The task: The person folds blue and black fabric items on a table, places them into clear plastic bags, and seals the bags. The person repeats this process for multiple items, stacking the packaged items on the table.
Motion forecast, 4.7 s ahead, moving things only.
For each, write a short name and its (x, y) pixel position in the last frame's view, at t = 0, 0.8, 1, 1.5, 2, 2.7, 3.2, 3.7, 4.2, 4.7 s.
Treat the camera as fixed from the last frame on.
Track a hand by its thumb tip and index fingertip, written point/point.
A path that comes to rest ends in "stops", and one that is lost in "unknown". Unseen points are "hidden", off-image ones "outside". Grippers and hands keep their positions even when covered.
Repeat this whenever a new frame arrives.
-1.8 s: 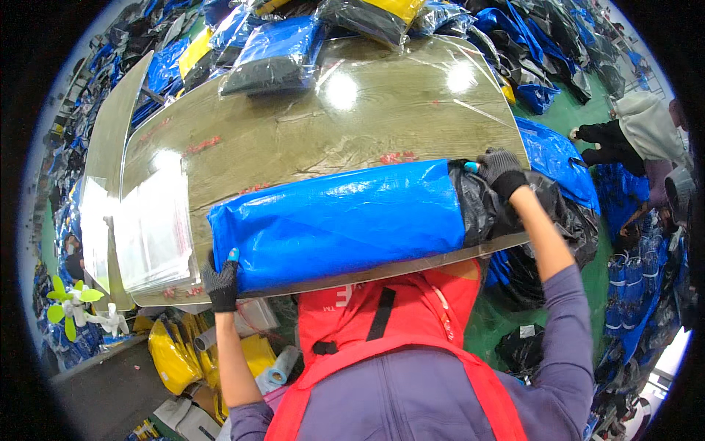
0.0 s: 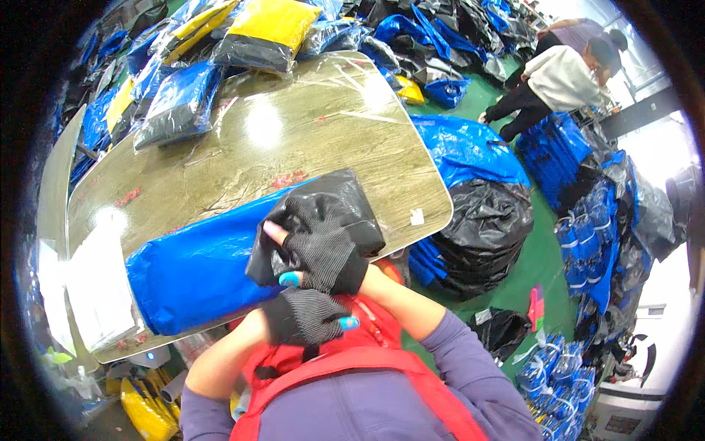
blue and black fabric item: (253, 251) (273, 234) (275, 231) (315, 212) (269, 237) (230, 244) (220, 267) (207, 266) (214, 275) (238, 265)
left hand: (330, 303)/(337, 282) (306, 258)/(301, 212) (294, 246)/(283, 203) (347, 252)/(358, 223) (367, 250)/(375, 221) (295, 249)/(293, 205) (308, 252)/(290, 209) (295, 257)/(271, 210) (297, 270)/(278, 214) (185, 264)/(147, 253)
right hand: (284, 262)/(270, 209) (382, 160)/(367, 160) (366, 233)/(365, 182) (420, 213)/(398, 211) (356, 228)/(371, 188) (266, 85)/(258, 76) (278, 153)/(277, 156) (218, 178)/(229, 166) (222, 178)/(225, 169) (256, 242)/(246, 209)

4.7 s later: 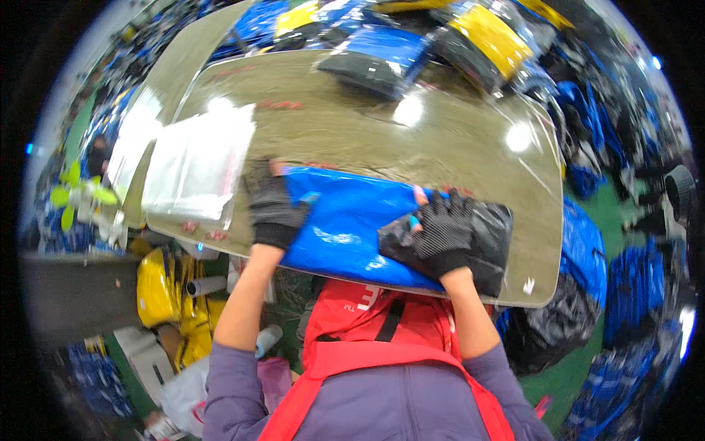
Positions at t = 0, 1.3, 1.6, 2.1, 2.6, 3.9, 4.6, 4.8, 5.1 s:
blue and black fabric item: (380, 232) (446, 244) (445, 237) (465, 272) (444, 224) (392, 256) (362, 282) (361, 282) (367, 281)
clear plastic bag: hidden hidden hidden hidden (197, 165) (321, 178) (341, 180) (355, 176) (356, 177)
left hand: (324, 199)/(290, 165) (468, 224)/(483, 207) (461, 228)/(478, 203) (440, 191)/(459, 192) (250, 153)/(249, 151) (344, 206)/(342, 203) (341, 246)/(340, 238) (338, 247)/(338, 234) (303, 235)/(287, 217)
right hand: (410, 223)/(416, 190) (398, 264)/(402, 252) (446, 288)/(457, 260) (502, 280)/(502, 255) (481, 243)/(479, 217) (427, 257)/(435, 232) (406, 208)/(406, 215) (416, 217)/(412, 217) (408, 227)/(414, 230)

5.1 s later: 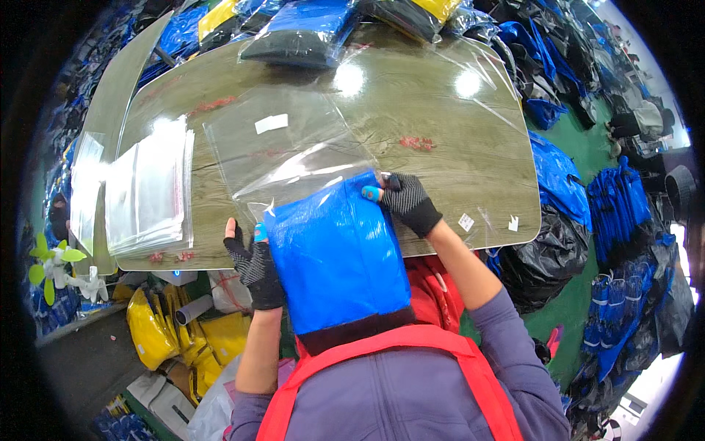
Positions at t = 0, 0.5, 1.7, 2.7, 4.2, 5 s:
blue and black fabric item: (338, 262) (340, 274) (389, 267) (401, 274) (383, 266) (407, 227)
clear plastic bag: (300, 158) (330, 162) (389, 189) (405, 239) (381, 247) (402, 248)
left hand: (260, 233)/(239, 219) (284, 230)/(287, 216) (358, 315)/(346, 284) (359, 302)/(357, 264) (343, 257)/(339, 233) (338, 187)/(317, 146)
right hand: (365, 195)/(374, 197) (397, 257)/(392, 251) (435, 302)/(430, 269) (439, 309)/(434, 268) (420, 292)/(410, 263) (484, 192)/(466, 155)

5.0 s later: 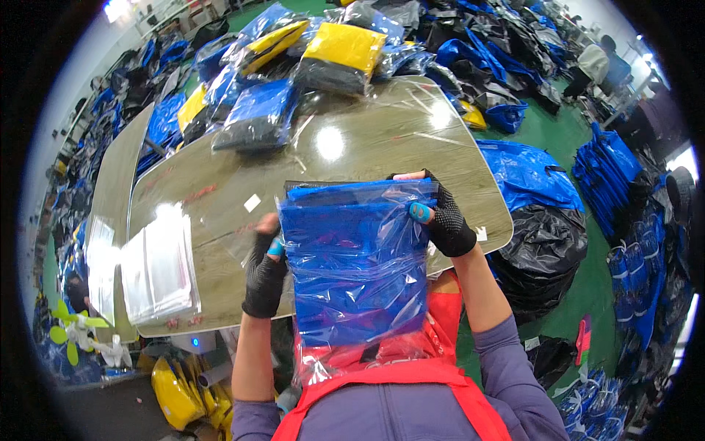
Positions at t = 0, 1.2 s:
blue and black fabric item: (356, 262) (344, 308)
clear plastic bag: (356, 281) (340, 285)
left hand: (293, 242)/(277, 214) (280, 211)/(285, 215)
right hand: (408, 214)/(395, 188) (368, 193)/(371, 201)

